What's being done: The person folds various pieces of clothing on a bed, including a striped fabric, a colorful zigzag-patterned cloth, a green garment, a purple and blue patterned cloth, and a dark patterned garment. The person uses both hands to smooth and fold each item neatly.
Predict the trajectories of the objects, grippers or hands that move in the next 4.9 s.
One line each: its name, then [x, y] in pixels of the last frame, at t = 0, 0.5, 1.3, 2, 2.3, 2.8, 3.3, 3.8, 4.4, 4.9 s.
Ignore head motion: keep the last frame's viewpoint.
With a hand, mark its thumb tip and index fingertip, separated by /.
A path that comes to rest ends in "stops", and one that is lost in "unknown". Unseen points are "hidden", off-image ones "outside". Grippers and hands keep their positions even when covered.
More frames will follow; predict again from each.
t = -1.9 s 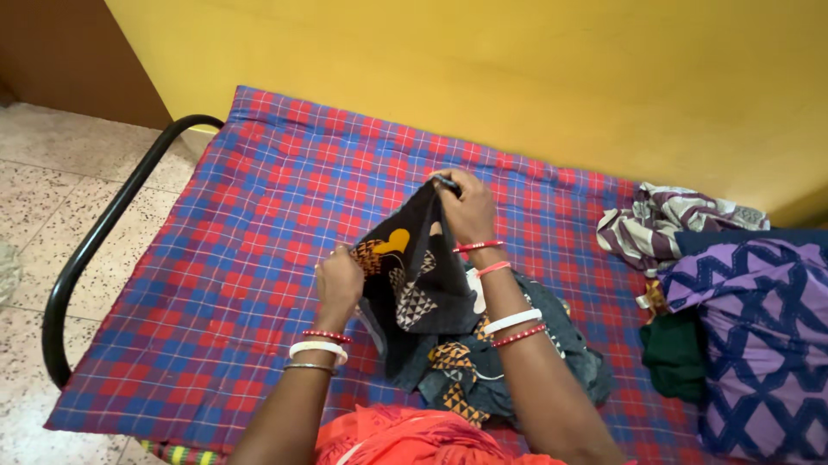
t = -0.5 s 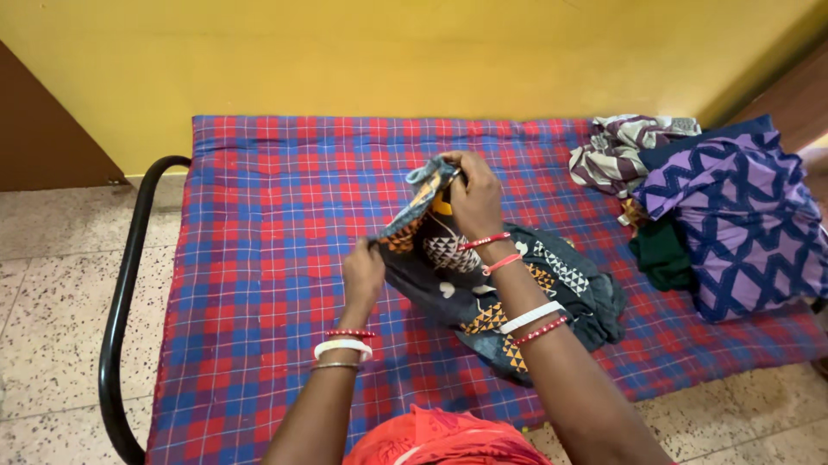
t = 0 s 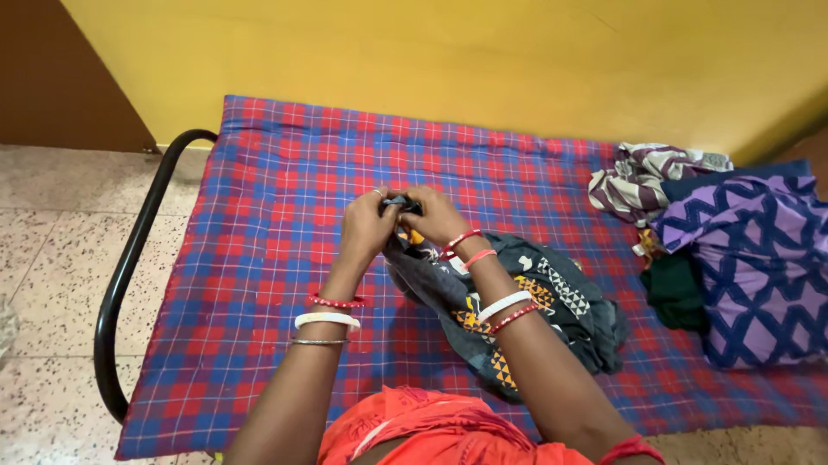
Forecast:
dark blue-gray patterned cloth: [492, 291] [504, 289] [502, 294] [495, 283] [499, 289] [499, 291] [493, 282] [496, 289] [496, 289] [481, 278]
left hand: [398, 203]/[392, 193] [419, 225]/[407, 219] [407, 191]/[400, 182] [393, 230]/[386, 226] [386, 187]/[380, 180] [409, 189]/[393, 187] [407, 221]/[400, 214] [408, 170]/[406, 166] [432, 230]/[420, 225] [374, 171]/[369, 168]
right hand: [402, 218]/[398, 201] [433, 154]/[421, 143] [416, 215]/[401, 184] [464, 141]/[459, 123] [436, 192]/[423, 168] [433, 177]/[424, 164] [454, 143]/[441, 124] [426, 193]/[413, 159] [452, 156]/[445, 139] [435, 186]/[423, 163]

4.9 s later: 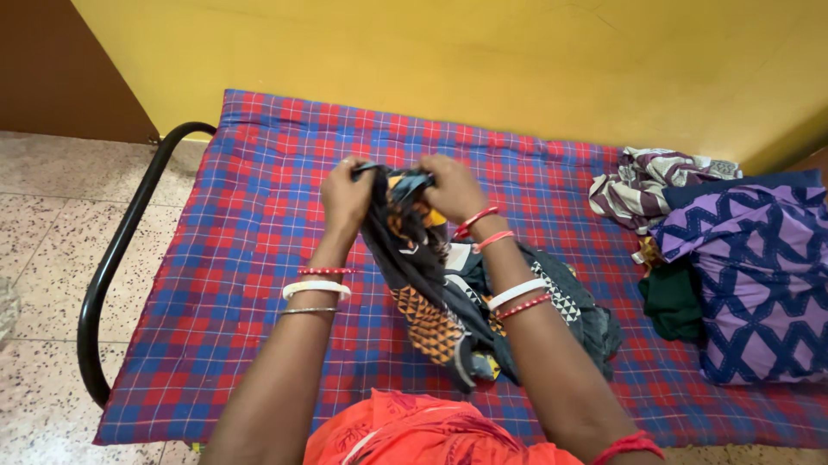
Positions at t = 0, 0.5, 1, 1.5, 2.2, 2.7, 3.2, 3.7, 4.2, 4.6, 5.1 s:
dark blue-gray patterned cloth: [472, 282] [475, 296] [469, 271] [459, 272] [458, 259] [451, 269] [467, 280] [452, 288] [386, 246] [341, 251] [350, 277]
left hand: [371, 170]/[367, 166] [397, 187]/[381, 181] [391, 227]/[381, 227] [383, 163]/[374, 159] [389, 221]/[374, 220] [347, 209]/[339, 205] [370, 200]/[366, 186] [372, 211]/[359, 199] [286, 209]/[276, 200] [193, 197]/[198, 177] [250, 209]/[232, 171]
right hand: [431, 187]/[419, 163] [412, 201]/[404, 188] [468, 137]/[455, 112] [414, 192]/[396, 156] [438, 148]/[422, 129] [434, 156]/[421, 137] [397, 223]/[368, 177] [395, 208]/[381, 191] [345, 97]/[344, 71] [297, 149]/[276, 116] [269, 182]/[250, 151]

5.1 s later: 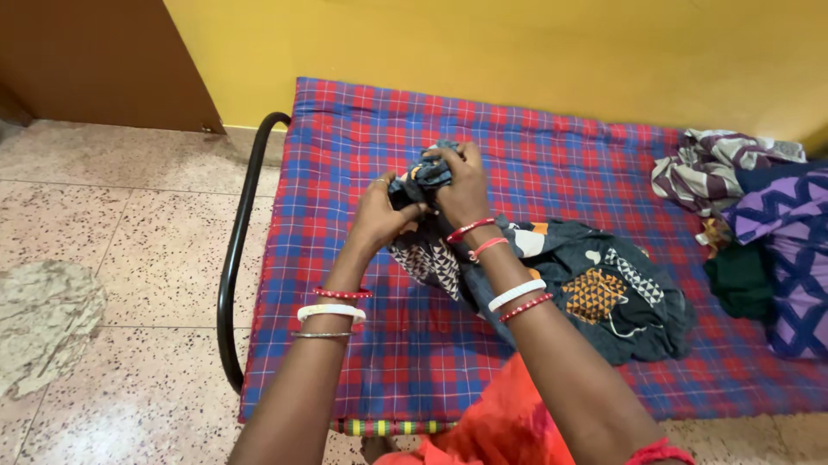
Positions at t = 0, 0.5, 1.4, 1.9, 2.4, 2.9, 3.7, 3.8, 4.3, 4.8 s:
dark blue-gray patterned cloth: [530, 271] [544, 259] [519, 261] [516, 258] [503, 221] [512, 240] [500, 221] [498, 218] [436, 193] [409, 188]
left hand: [421, 210]/[391, 173] [413, 198]/[377, 148] [403, 160]/[389, 155] [408, 167]/[395, 161] [386, 161]/[373, 156] [408, 176]/[399, 175] [400, 166]/[388, 163] [393, 166]/[379, 162] [351, 150]/[326, 157] [378, 160]/[358, 139]
right hand: [443, 183]/[430, 154] [412, 182]/[398, 158] [436, 254]/[443, 200] [445, 282]/[450, 236] [494, 182]/[495, 178] [480, 199]/[482, 183] [437, 196]/[435, 182] [440, 192]/[437, 181] [435, 133]/[433, 118] [395, 162]/[395, 143]

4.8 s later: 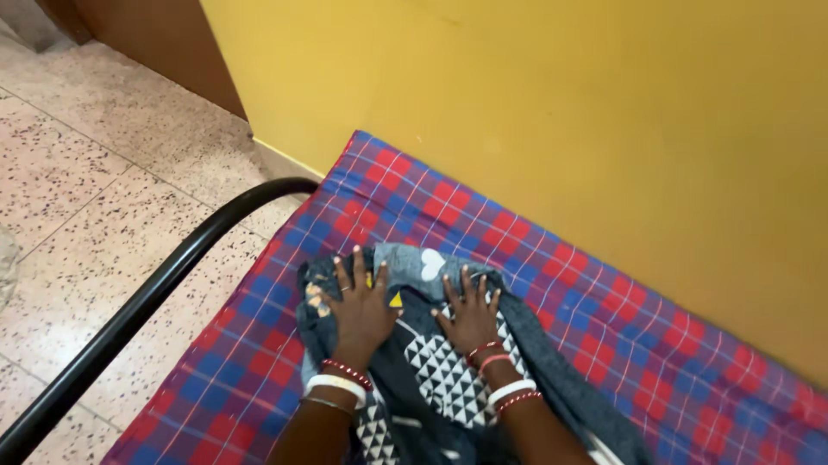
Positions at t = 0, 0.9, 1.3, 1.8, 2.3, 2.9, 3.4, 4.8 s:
dark blue-gray patterned cloth: [440, 368] [524, 441] stops
left hand: [402, 312]/[381, 262] [381, 291]/[356, 239] [379, 294]/[353, 247] [388, 290]/[357, 244] [377, 304]/[345, 257] [393, 305]/[365, 260] [386, 292]/[358, 245] [446, 368]/[442, 306]
right hand: [434, 311]/[447, 276] [417, 280]/[432, 251] [416, 283]/[429, 255] [435, 319]/[455, 291] [450, 340]/[465, 318] [495, 340]/[503, 309] [517, 347]/[525, 300] [567, 464]/[601, 392]

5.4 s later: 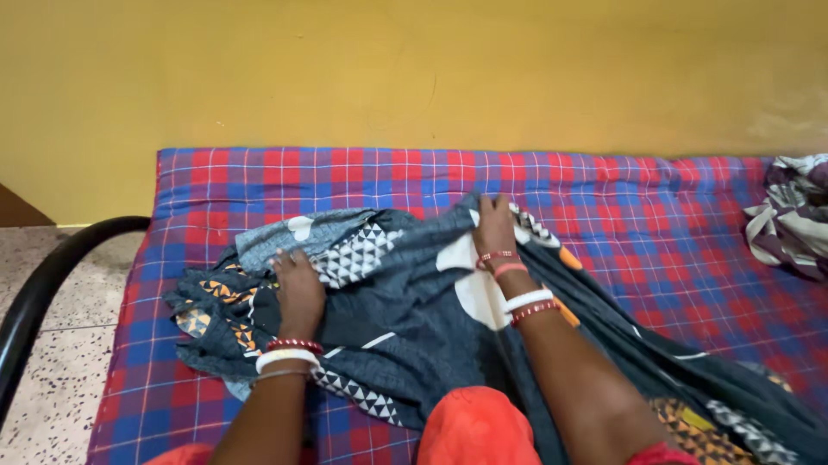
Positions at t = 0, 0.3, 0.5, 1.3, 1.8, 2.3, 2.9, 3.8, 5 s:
dark blue-gray patterned cloth: [472, 310] [470, 275] [468, 265] [491, 334] [501, 337] [501, 353] [504, 362] [512, 358] [511, 357]
left hand: [309, 273]/[303, 255] [260, 229]/[235, 212] [253, 240]/[222, 218] [395, 228]/[399, 217] [357, 213]/[361, 201] [382, 289]/[372, 261] [419, 295]/[401, 274] [438, 267]/[442, 251] [423, 256]/[427, 237]
right hand: [485, 221]/[481, 202] [470, 132]/[466, 100] [452, 137]/[442, 102] [451, 247]/[445, 218] [510, 249]/[506, 233] [511, 270]/[505, 254] [526, 290]/[514, 286] [488, 295]/[483, 278] [469, 273]/[458, 226]

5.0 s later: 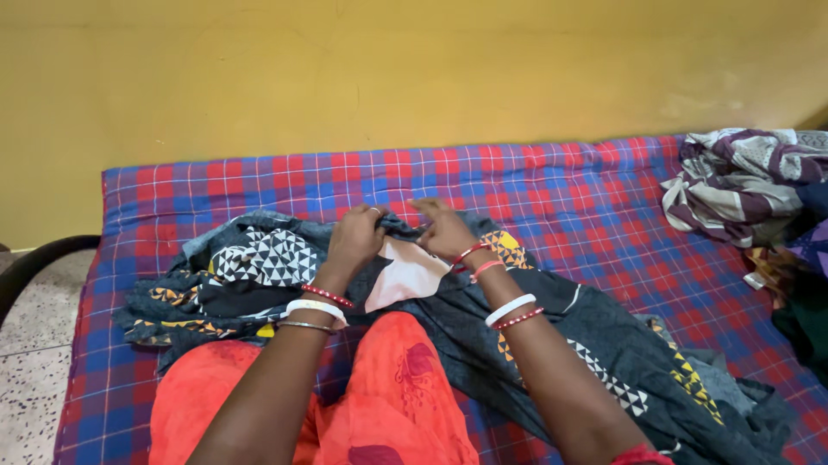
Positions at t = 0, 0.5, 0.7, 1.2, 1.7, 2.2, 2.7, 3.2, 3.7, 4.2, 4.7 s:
dark blue-gray patterned cloth: [466, 310] [465, 302] [464, 295] [447, 286] [421, 287] [412, 276] [402, 265] [373, 250] [341, 237] [377, 260] [392, 278]
left hand: [382, 226]/[385, 210] [376, 236]/[366, 227] [350, 233]/[344, 222] [324, 206]/[325, 194] [299, 238]/[298, 223] [295, 199]/[295, 193] [275, 237]/[242, 211] [210, 196]/[209, 191] [230, 219]/[197, 200] [249, 261]/[225, 244] [268, 294]/[247, 269]
right hand: [426, 240]/[414, 201] [452, 200]/[447, 188] [463, 195]/[463, 178] [345, 238]/[348, 189] [368, 203]/[359, 191] [316, 233]/[311, 181] [315, 183]/[290, 172] [302, 166]/[286, 153] [293, 202]/[289, 169] [301, 241]/[295, 217] [330, 290]/[314, 268]

